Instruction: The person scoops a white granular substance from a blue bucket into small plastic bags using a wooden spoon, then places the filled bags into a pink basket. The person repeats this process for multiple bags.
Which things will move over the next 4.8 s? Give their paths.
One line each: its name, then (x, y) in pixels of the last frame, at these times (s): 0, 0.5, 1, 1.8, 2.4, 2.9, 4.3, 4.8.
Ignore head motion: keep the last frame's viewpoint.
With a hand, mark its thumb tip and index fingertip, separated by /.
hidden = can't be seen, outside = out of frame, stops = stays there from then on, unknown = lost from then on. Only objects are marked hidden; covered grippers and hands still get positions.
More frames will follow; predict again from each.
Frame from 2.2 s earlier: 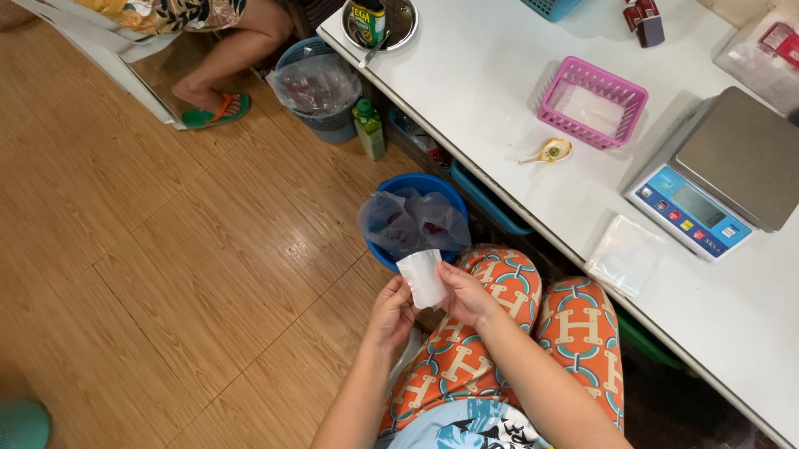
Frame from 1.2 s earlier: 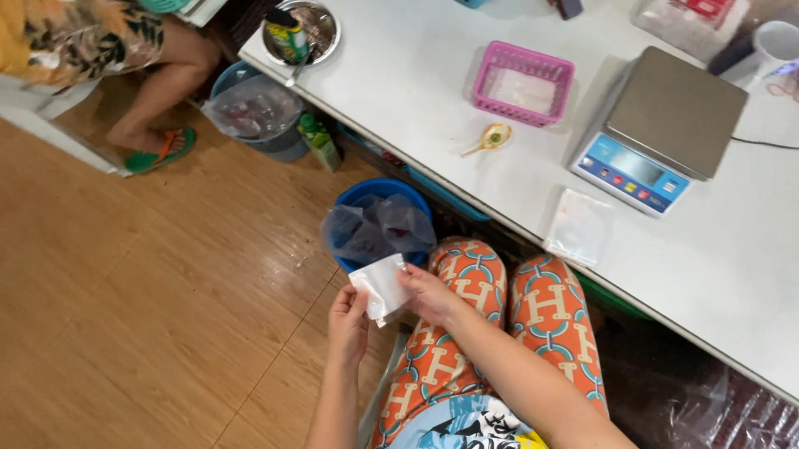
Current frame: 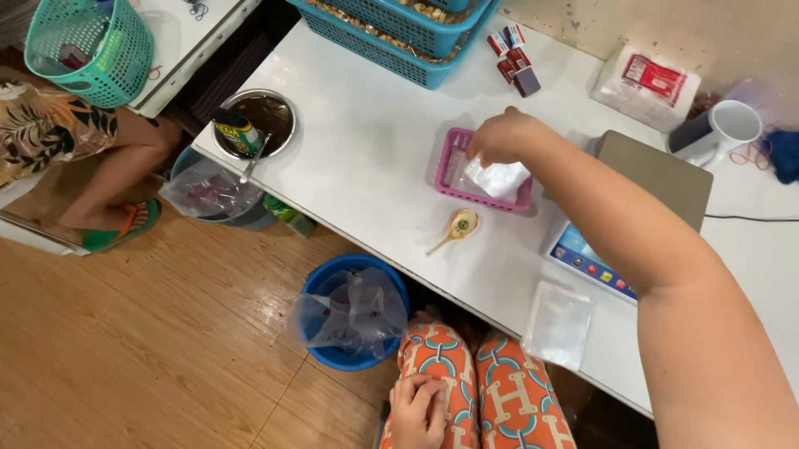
small bunch of clear plastic bags: (496, 176) (484, 185) (475, 168) (477, 171) (474, 165) (474, 164) (493, 167) (490, 165)
left hand: (441, 391)/(444, 384) (442, 389)/(444, 382) (441, 389)/(444, 381) (440, 389)/(443, 382) (441, 390)/(444, 383) (440, 276)/(447, 264) (477, 152)/(486, 144) (457, 154)/(451, 151)
right hand: (486, 162)/(473, 161) (489, 175)/(451, 176) (490, 185)/(474, 145) (508, 155)/(491, 155) (494, 191)/(476, 155) (490, 192)/(476, 159) (521, 187)/(517, 184) (540, 190)/(536, 176)

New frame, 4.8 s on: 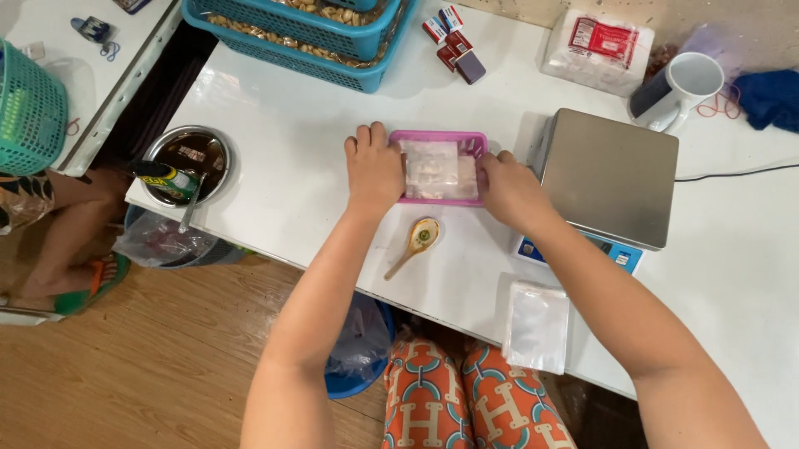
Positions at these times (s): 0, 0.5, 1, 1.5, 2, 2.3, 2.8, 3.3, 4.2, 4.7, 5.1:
thin stack of clear plastic bags: (537, 327) (537, 327) (537, 327) (537, 327) (475, 378) (513, 378) (455, 374) (460, 373) (513, 393) (531, 415) (651, 345)
clear packet of plastic bags: hidden hidden hidden (562, 327) (540, 324) (539, 322) (614, 97) (641, 33) (638, 49) stops
left hand: (400, 159)/(394, 156) (405, 161)/(396, 160) (402, 175)/(389, 163) (477, 360)/(484, 354) (469, 367)/(469, 351) (510, 372)/(517, 356) (438, 365)/(455, 346) (286, 348)/(306, 318) (505, 404)/(500, 393) (528, 415)/(528, 403) (470, 398)/(461, 388)
right hand: (488, 185)/(484, 170) (475, 190)/(484, 165) (484, 199)/(492, 172) (546, 325)/(595, 290) (554, 327)/(570, 314) (530, 340)/(532, 322) (607, 97)/(609, 113) (651, 37)/(641, 47) (530, 382)/(521, 351) (536, 411)/(566, 414) (669, 328)/(699, 362)

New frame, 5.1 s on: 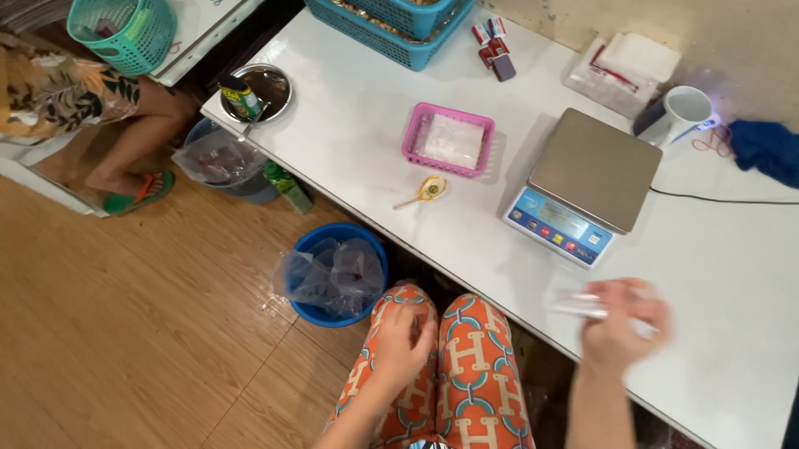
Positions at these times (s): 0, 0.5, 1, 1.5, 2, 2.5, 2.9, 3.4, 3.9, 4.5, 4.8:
thin stack of clear plastic bags: (597, 308) (593, 309) (597, 322) (576, 321) (590, 317) (576, 317) (570, 313) (547, 305) (552, 304) (553, 325) (638, 348)
left hand: (432, 322)/(426, 315) (419, 324)/(400, 295) (417, 324)/(399, 297) stops
right hand: (612, 286)/(630, 315) (605, 292)/(606, 317) (605, 311)/(606, 313) (577, 295)/(578, 309) (580, 293)/(586, 322) (567, 297)/(568, 326) (562, 296)/(566, 320) (546, 287)/(545, 315) (540, 302)/(538, 300) (551, 306)/(548, 323) (636, 333)/(644, 358)

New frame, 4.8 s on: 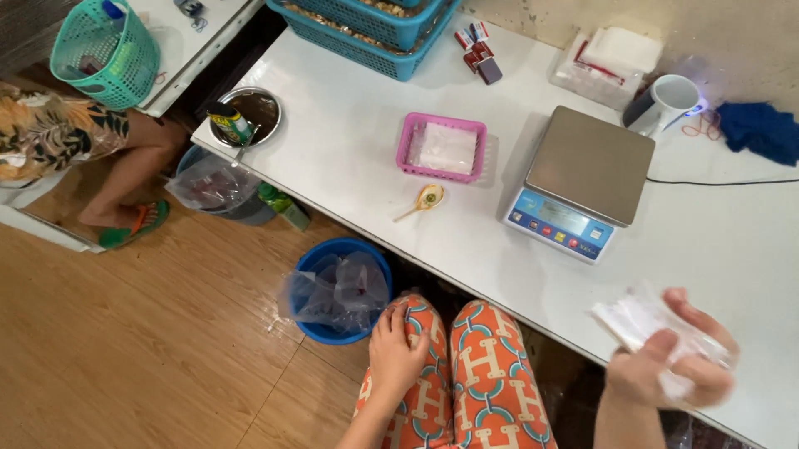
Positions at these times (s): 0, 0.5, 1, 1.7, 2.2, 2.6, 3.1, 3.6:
thin stack of clear plastic bags: (655, 337) (533, 320) (477, 332) (553, 323) (561, 307) (581, 311) (586, 316) (577, 310)
left hand: (424, 332)/(405, 305) (467, 347)/(451, 308) (475, 343)/(470, 319) (458, 336)/(454, 327) (426, 323)/(414, 301) stops
right hand: (653, 322)/(664, 347) (542, 300)/(557, 314) (487, 334)/(491, 320) (563, 307)/(577, 317) (556, 288)/(562, 309) (591, 306)/(594, 307) (593, 313)/(603, 318) (579, 310)/(590, 317)

